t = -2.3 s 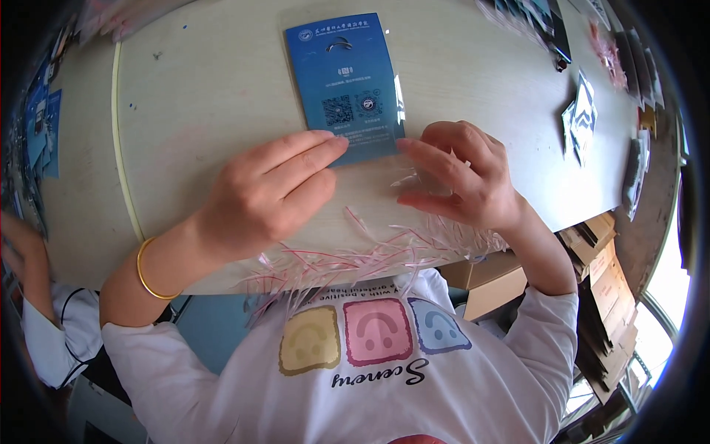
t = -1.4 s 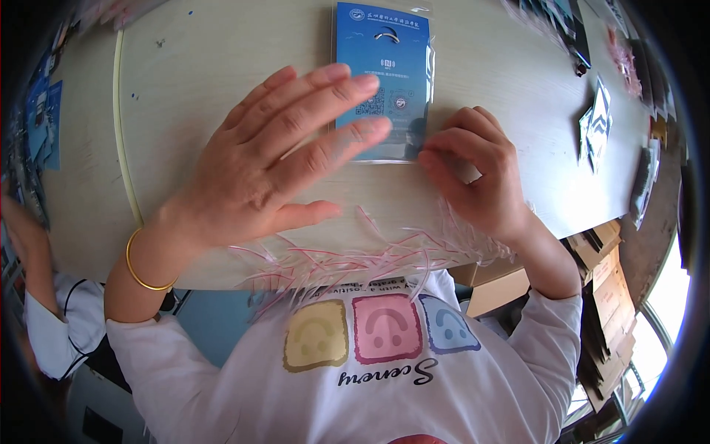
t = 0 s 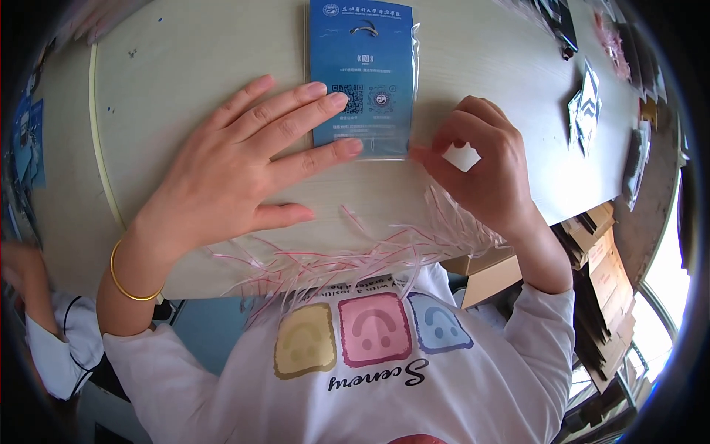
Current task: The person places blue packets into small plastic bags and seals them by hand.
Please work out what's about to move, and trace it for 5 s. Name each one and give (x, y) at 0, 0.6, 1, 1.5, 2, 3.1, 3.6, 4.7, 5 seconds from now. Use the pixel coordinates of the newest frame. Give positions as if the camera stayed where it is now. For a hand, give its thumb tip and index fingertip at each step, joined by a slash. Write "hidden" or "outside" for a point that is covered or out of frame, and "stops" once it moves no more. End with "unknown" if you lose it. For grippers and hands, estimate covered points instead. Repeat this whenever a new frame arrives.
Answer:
blue packet in clear bag: (362, 78) (342, 72) (593, 102) stops
blue packet in clear bag: hidden hidden hidden outside (394, 63) (420, 71) (407, 65) (394, 68) (406, 65)
thin red and clear peel-off strip: hidden hidden hidden (414, 66) (380, 152) (542, 205) hidden hidden hidden
left hand: (289, 211)/(348, 151) (292, 209)/(338, 148) (446, 23)/(516, 6) (403, 37)/(436, 3) (366, 122)/(421, 87) (366, 118)/(426, 76) (332, 183)/(361, 136) (338, 152)/(341, 147) (330, 147)/(336, 132)
right hand: (426, 148)/(434, 144) (413, 112)/(403, 95) (603, 136)/(595, 123) (574, 120)/(580, 111) (424, 156)/(425, 144) (563, 204)/(561, 203) (433, 170)/(434, 155) (436, 141)/(444, 134) (435, 133)/(447, 132)

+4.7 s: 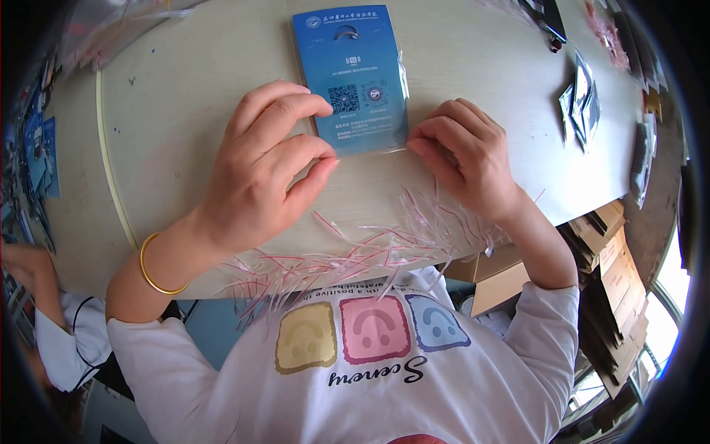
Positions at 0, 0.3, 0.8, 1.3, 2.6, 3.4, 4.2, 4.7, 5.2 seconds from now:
blue packet in clear bag: (352, 80) (364, 76) (365, 79) (369, 78) (359, 76) (596, 105) (587, 114) stops
blue packet in clear bag: hidden hidden hidden hidden hidden hidden (421, 58) (418, 55) (450, 63)
thin red and clear peel-off strip: hidden hidden hidden hidden hidden hidden (403, 138) (479, 267) (537, 227)
left hand: (318, 162)/(317, 157) (310, 158)/(311, 144) (312, 199)/(372, 154) (313, 201)/(369, 145) (310, 197)/(361, 136) outside (412, 120)/(460, 88) (405, 111)/(447, 75) (435, 113)/(477, 78)
right hand: (416, 147)/(423, 139) (414, 138)/(426, 137) (418, 141)/(427, 138) (422, 139)/(429, 139) (467, 148)/(435, 121) (604, 127)/(598, 115) (451, 147)/(452, 137) (509, 276)/(515, 277) (560, 211)/(560, 213)

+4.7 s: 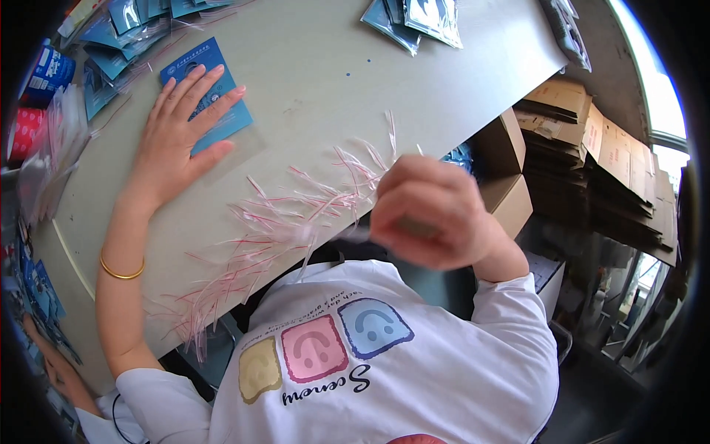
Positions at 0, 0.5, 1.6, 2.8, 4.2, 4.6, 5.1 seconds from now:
blue packet in clear bag: (206, 95) (230, 82) (250, 81) (257, 84) stops
thin red and clear peel-off strip: (338, 234) (427, 156) hidden hidden hidden hidden hidden
left hand: (227, 140)/(241, 90) (249, 125)/(262, 73) (246, 156)/(246, 141) (237, 164)/(240, 130) (243, 191)/(267, 134) (240, 192)/(264, 134) (240, 186)/(266, 134)
right hand: (385, 227)/(388, 225) (446, 122)/(446, 124) (325, 131)/(303, 115) (324, 118)/(323, 113) (319, 119)/(332, 115) (351, 110)/(310, 98) (313, 86)/(320, 90)

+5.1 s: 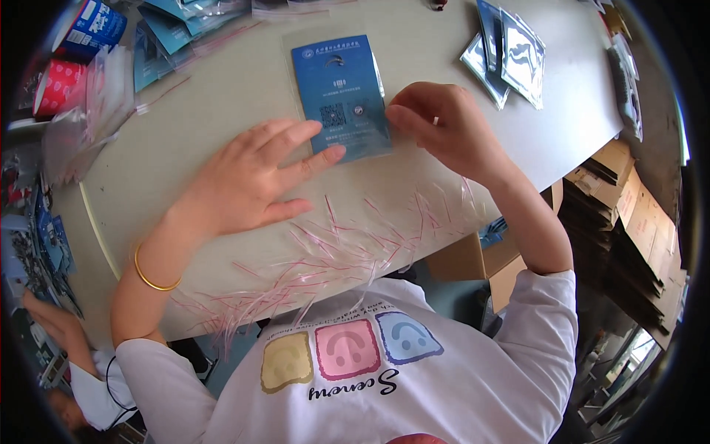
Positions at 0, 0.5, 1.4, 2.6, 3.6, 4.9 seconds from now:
blue packet in clear bag: (341, 99) (521, 27) (509, 46) stops
blue packet in clear bag: hidden hidden (344, 84) (340, 82) (343, 89) (353, 96)
thin red and clear peel-off strip: hidden hidden (356, 166) (488, 183) hidden hidden
left hand: (297, 201)/(337, 156) outside (347, 145)/(381, 128) (341, 141)/(376, 125) (321, 195)/(337, 159) (310, 167)/(315, 128)
right hand: (394, 114)/(397, 117) (550, 53)/(545, 52) (405, 154)/(405, 149) (502, 140)/(508, 134) (399, 169)/(392, 156) (406, 141)/(409, 140)

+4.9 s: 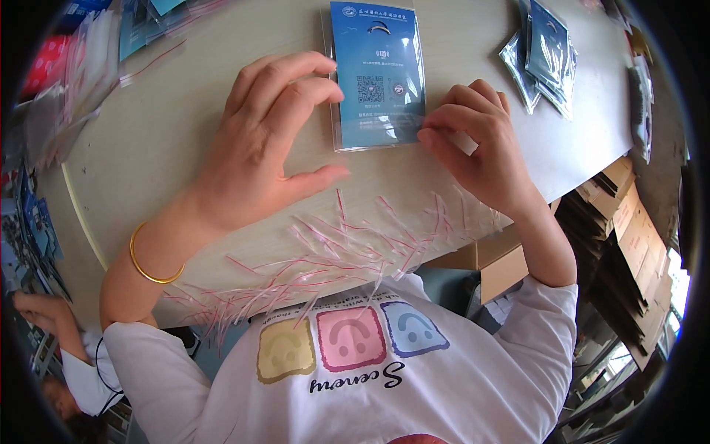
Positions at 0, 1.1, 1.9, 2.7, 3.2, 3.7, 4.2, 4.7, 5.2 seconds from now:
blue packet in clear bag: (377, 75) (383, 76) (384, 79) (386, 79) (382, 80) (378, 75) (506, 50) (558, 32) (558, 32)
left hand: (320, 152)/(332, 109) (325, 196)/(384, 137) (324, 196)/(385, 141) unknown
right hand: (430, 133)/(432, 132) (434, 140)/(439, 135) (434, 143)/(437, 137) (434, 140)/(443, 140) (448, 138)/(460, 136) (483, 131)/(463, 113) (545, 92)/(533, 91) (517, 134)/(525, 148) (451, 147)/(451, 141)

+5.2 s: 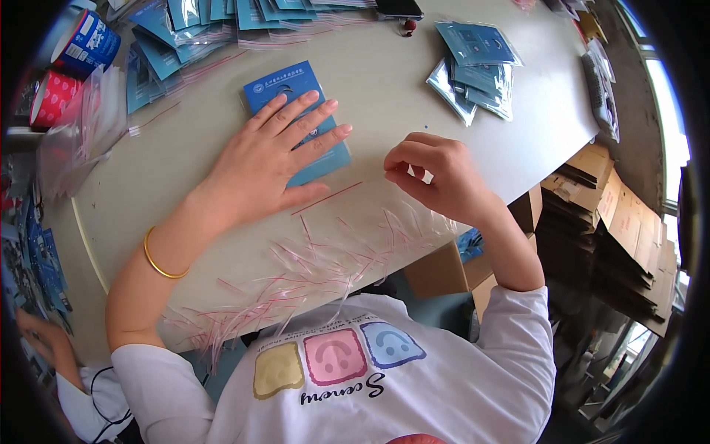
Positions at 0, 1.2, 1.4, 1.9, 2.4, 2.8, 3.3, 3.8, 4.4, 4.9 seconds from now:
blue packet in clear bag: (297, 124) (295, 127) (299, 123) (299, 124) (296, 121) (306, 118) (304, 129) (304, 126) (315, 126) (305, 124)
thin red and clear peel-off strip: (327, 198) (324, 199) (324, 199) (321, 198) (400, 338) (441, 239) hidden hidden hidden hidden
right hand: (395, 170)/(393, 165) (439, 103)/(437, 97) (404, 165)/(402, 161) (366, 182)/(358, 174) (424, 305)/(428, 299) (447, 242)/(454, 239) (406, 203)/(414, 185) (359, 200)/(353, 189) (370, 179)/(364, 173) (357, 168)/(360, 161)

